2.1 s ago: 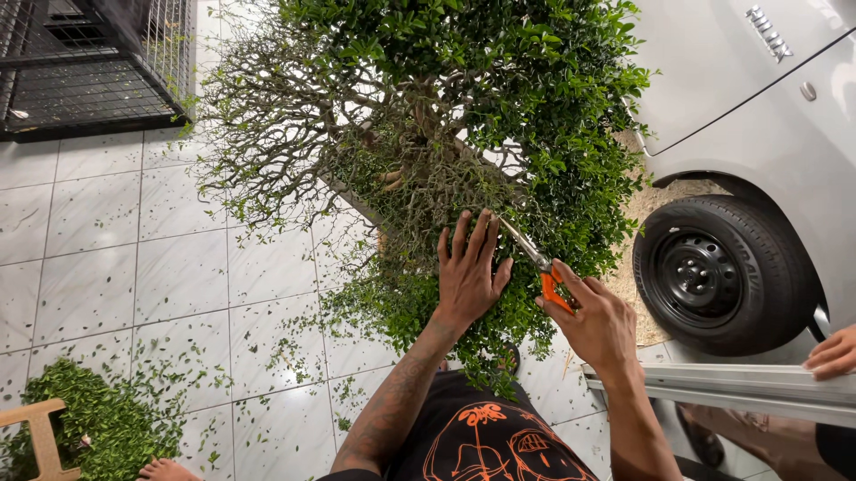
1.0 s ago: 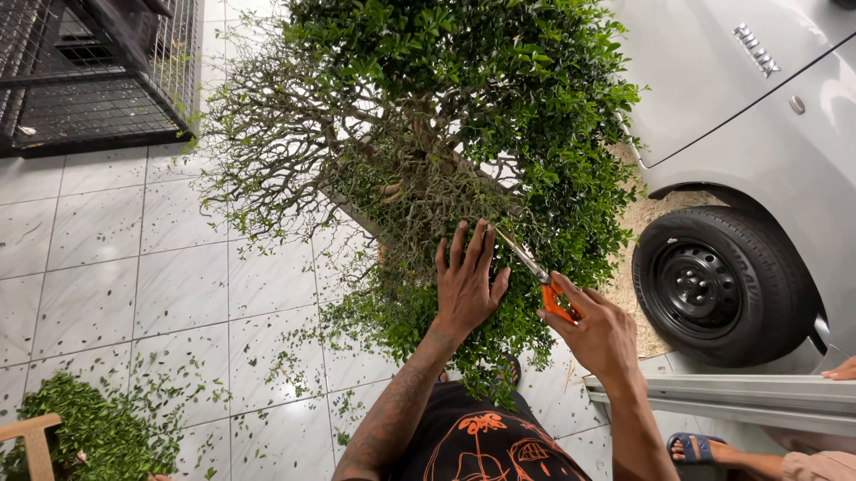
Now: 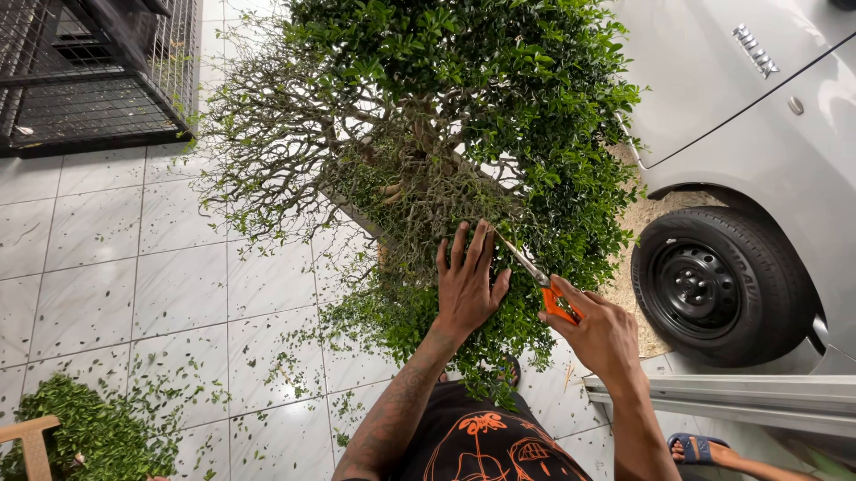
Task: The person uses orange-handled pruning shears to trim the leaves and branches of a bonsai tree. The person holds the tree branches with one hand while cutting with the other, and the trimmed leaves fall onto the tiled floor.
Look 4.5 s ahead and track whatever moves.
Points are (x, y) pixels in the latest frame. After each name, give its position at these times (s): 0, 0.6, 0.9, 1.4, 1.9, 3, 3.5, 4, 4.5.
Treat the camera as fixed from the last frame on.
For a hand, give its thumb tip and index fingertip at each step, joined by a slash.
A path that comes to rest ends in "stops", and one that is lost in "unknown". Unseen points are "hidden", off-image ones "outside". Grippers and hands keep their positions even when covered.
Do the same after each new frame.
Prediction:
orange-handled pruning shears: (546, 283) (567, 309) (584, 313) (546, 330) (563, 351) (535, 338) stops
left hand: (508, 267)/(494, 229) (510, 270)/(498, 238) (507, 272)/(499, 246) (457, 215)/(449, 196) (461, 219)/(463, 197) (460, 214)/(466, 198) (463, 224)/(457, 201) (450, 214)/(466, 194) (459, 219)/(458, 209)
right hand: (547, 316)/(552, 275) (566, 345)/(572, 302) (580, 344)/(591, 303) (547, 364)/(545, 316) (567, 385)/(563, 339) (530, 371)/(538, 324) stops

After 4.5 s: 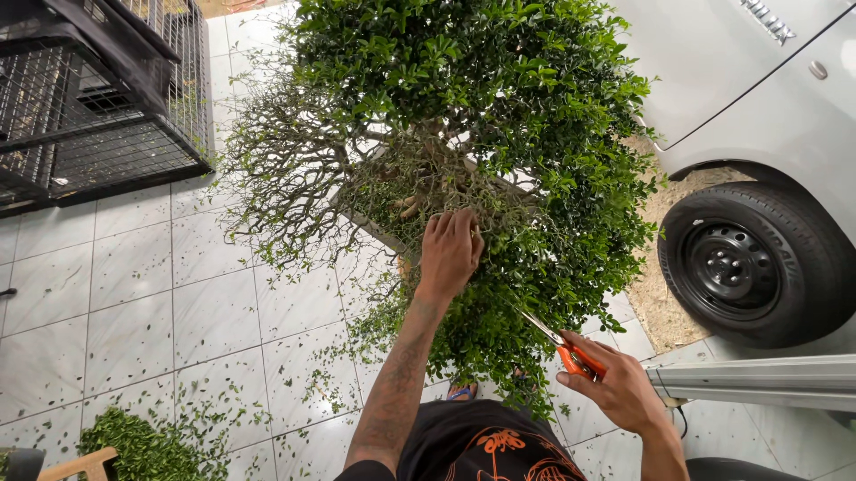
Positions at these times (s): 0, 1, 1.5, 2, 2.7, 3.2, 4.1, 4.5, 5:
orange-handled pruning shears: (560, 343) (564, 345) (568, 347) (568, 350) (539, 296) (556, 305) (544, 294) (548, 320) (542, 308)
left hand: (477, 233)/(475, 223) (472, 208)/(463, 194) (473, 209)/(465, 184) (502, 238)/(475, 233) (484, 248)/(480, 244) (484, 245)/(487, 243) (483, 245)/(489, 239) (489, 250)/(487, 236) (482, 246)/(488, 238)
right hand: (559, 378)/(564, 329) (562, 381)/(566, 332) (564, 382)/(570, 334) (569, 390)/(562, 337) (537, 332)/(548, 291) (551, 344)/(560, 304) (540, 328)/(545, 292) (561, 339)/(537, 322) (556, 322)/(530, 318)

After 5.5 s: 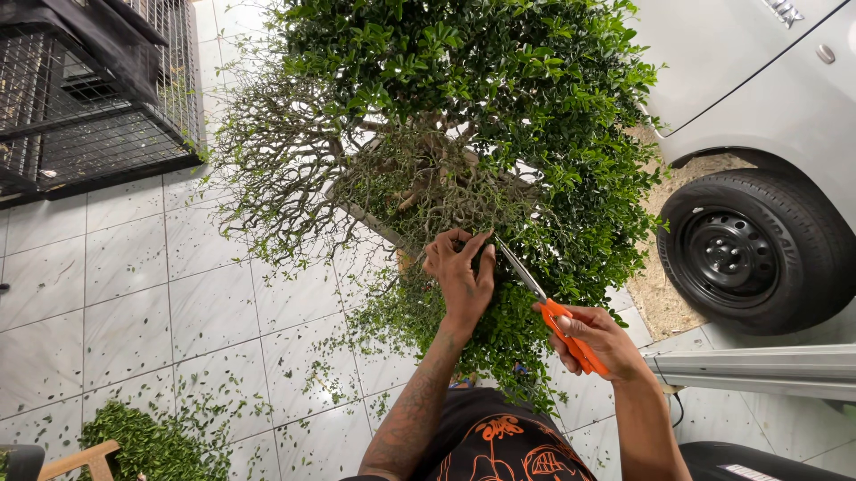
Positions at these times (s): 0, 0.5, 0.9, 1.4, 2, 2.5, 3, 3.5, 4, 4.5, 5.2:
orange-handled pruning shears: (546, 303) (562, 293) (551, 282) (541, 277) (546, 283) (544, 279) (543, 280) (548, 277) (543, 273) (537, 277) (535, 277)
right hand: (559, 319)/(536, 310) (563, 332)/(569, 301) (551, 316)/(557, 276) (538, 311)/(544, 270) (549, 320)/(554, 277) (548, 309)/(553, 269) (548, 310)/(554, 271) (558, 311)/(562, 270) (549, 303)/(553, 264) (528, 314)/(537, 271) (525, 312)/(536, 270)

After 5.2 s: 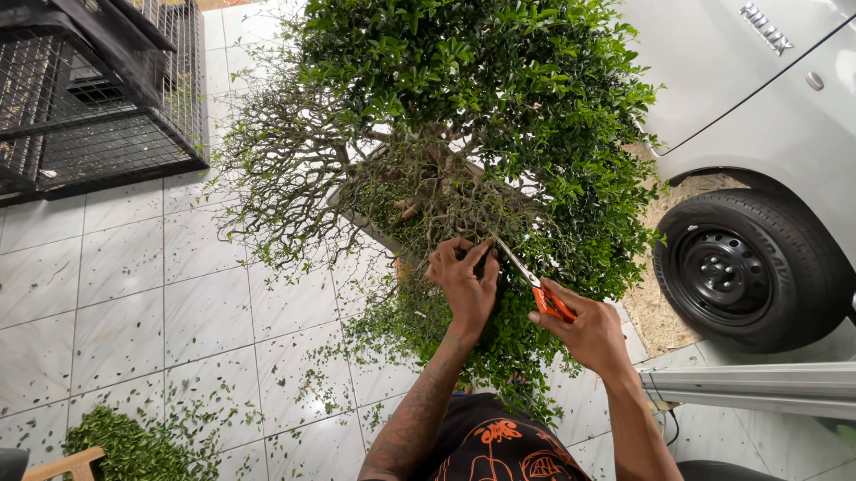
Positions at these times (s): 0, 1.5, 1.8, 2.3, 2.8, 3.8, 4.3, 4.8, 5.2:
orange-handled pruning shears: (538, 285) (557, 323) (565, 321) (555, 313) (553, 309) (557, 314) (550, 327) (539, 320) (541, 319)
left hand: (488, 249)/(490, 245) (499, 264)/(490, 254) (491, 261)/(488, 252) (472, 256)/(478, 250) (473, 256)/(477, 252) (471, 257)/(476, 252) stops
right hand: (528, 319)/(539, 278) (551, 361)/(568, 314) (565, 357)/(579, 314) (559, 348)/(565, 308) (561, 341)/(564, 301) (560, 349)/(565, 309) (551, 351)/(549, 332) (547, 335)/(530, 337) (547, 335)/(535, 330)

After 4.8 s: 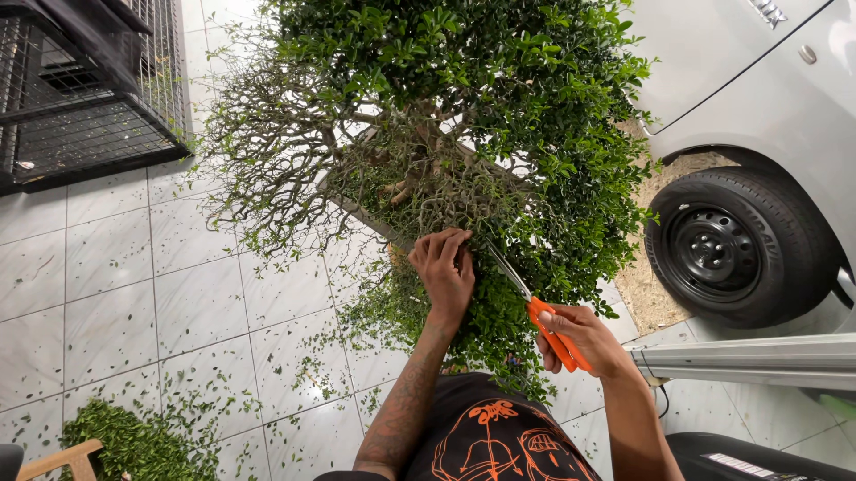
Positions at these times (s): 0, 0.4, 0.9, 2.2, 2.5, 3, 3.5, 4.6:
orange-handled pruning shears: (532, 302) (534, 301) (535, 300) (546, 293) (544, 288) (542, 284) (543, 284) (538, 298)
left hand: (460, 241)/(469, 234) (459, 242)/(469, 234) (460, 241)/(469, 234) (465, 241)/(471, 237) (480, 240)/(472, 237) stops
right hand: (540, 316)/(524, 319) (540, 317)/(528, 311) (540, 316)/(532, 306) (550, 316)/(554, 296) (547, 315)/(556, 289) (541, 319)/(545, 279) (538, 321)/(542, 281) (550, 308)/(539, 329)

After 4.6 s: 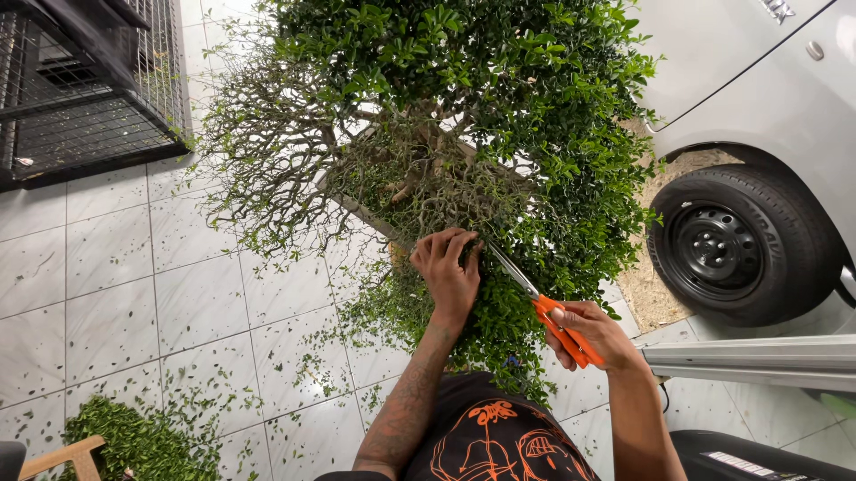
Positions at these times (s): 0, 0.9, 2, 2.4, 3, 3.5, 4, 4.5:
right hand: (551, 310)/(540, 332) (560, 305)/(539, 328) (561, 304)/(551, 338) (563, 290)/(529, 315) (562, 301)/(528, 324) (531, 337)/(547, 301) (518, 330)/(540, 289) (517, 331)/(536, 291)

